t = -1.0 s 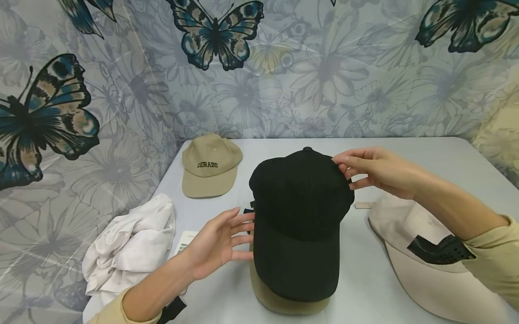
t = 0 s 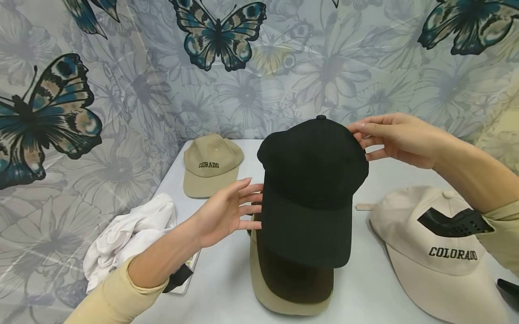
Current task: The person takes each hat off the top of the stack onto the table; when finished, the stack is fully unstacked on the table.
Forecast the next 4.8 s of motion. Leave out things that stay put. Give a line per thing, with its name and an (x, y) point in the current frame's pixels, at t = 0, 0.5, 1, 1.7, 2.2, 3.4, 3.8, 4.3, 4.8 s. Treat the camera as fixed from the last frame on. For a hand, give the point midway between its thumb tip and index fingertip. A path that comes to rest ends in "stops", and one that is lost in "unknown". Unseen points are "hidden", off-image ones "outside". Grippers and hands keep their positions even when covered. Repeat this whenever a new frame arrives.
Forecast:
black baseball cap: (311, 189) (311, 169) (306, 153) (295, 136) (283, 133) (271, 134) (270, 140) (269, 144) (271, 150)
left hand: (264, 184) (268, 166) (269, 151) (261, 132) (253, 130) (246, 131) (247, 137) (246, 144) (248, 150)
right hand: (360, 132) (355, 115) (346, 100) (330, 86) (317, 89) (301, 95) (300, 102) (297, 107) (297, 110)

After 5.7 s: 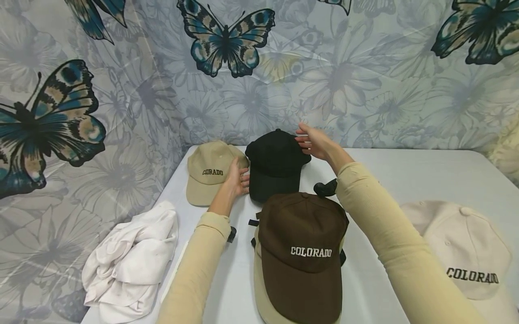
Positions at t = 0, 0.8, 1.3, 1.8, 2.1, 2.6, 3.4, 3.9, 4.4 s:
left hand: (251, 163) (250, 162) (247, 161) (247, 155) (252, 153) (262, 165) (261, 192) (261, 206) (259, 217)
right hand: (305, 127) (306, 126) (310, 124) (308, 127) (314, 128) (327, 133) (341, 169) (340, 184) (342, 192)

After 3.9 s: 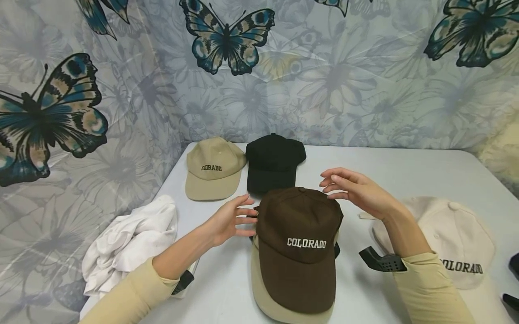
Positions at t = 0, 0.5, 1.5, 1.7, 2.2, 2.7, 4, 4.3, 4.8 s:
left hand: (259, 200) (257, 211) (259, 234) (259, 236) (262, 244) (260, 238) (261, 236) stops
right hand: (336, 179) (338, 187) (341, 196) (340, 198) (339, 200) (338, 200) (336, 206) stops

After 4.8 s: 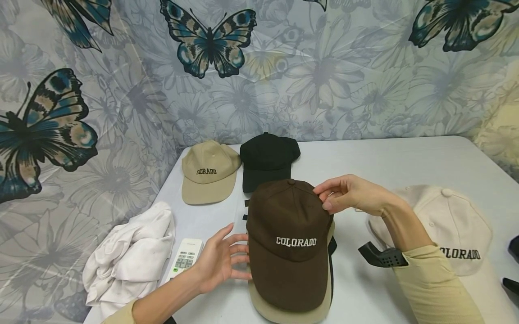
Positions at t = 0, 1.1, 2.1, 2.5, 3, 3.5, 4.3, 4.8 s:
brown COLORADO baseball cap: (289, 244) (288, 242) (292, 232) (295, 226) (302, 214) (310, 204) (322, 187) (331, 182)
left hand: (249, 233) (249, 232) (253, 225) (255, 220) (262, 214) (272, 202) (286, 187) (300, 183)
right hand: (326, 201) (325, 198) (334, 188) (337, 180) (344, 171) (352, 161) (364, 144) (371, 138)

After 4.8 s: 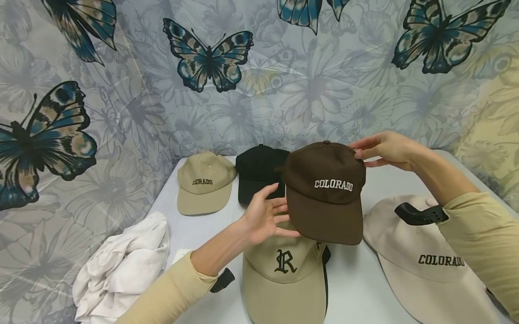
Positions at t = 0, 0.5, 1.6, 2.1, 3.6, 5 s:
brown COLORADO baseball cap: (324, 191) (334, 180) (332, 164) (326, 160) (328, 170) (333, 171)
left hand: (295, 191) (302, 179) (306, 161) (303, 158) (307, 166) (314, 171)
right hand: (361, 150) (370, 141) (368, 122) (362, 121) (364, 128) (365, 128)

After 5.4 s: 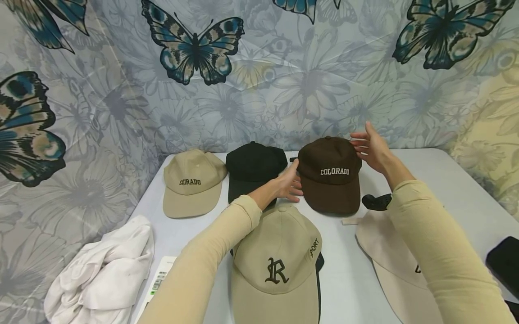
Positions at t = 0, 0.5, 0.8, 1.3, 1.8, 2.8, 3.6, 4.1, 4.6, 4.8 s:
left hand: (308, 171) (308, 171) (305, 168) (295, 154) (286, 152) (260, 188) (235, 227) (236, 254) (240, 271) (241, 275)
right hand: (365, 129) (363, 129) (365, 130) (373, 123) (369, 124) (342, 158) (311, 206) (313, 217) (314, 227) (314, 232)

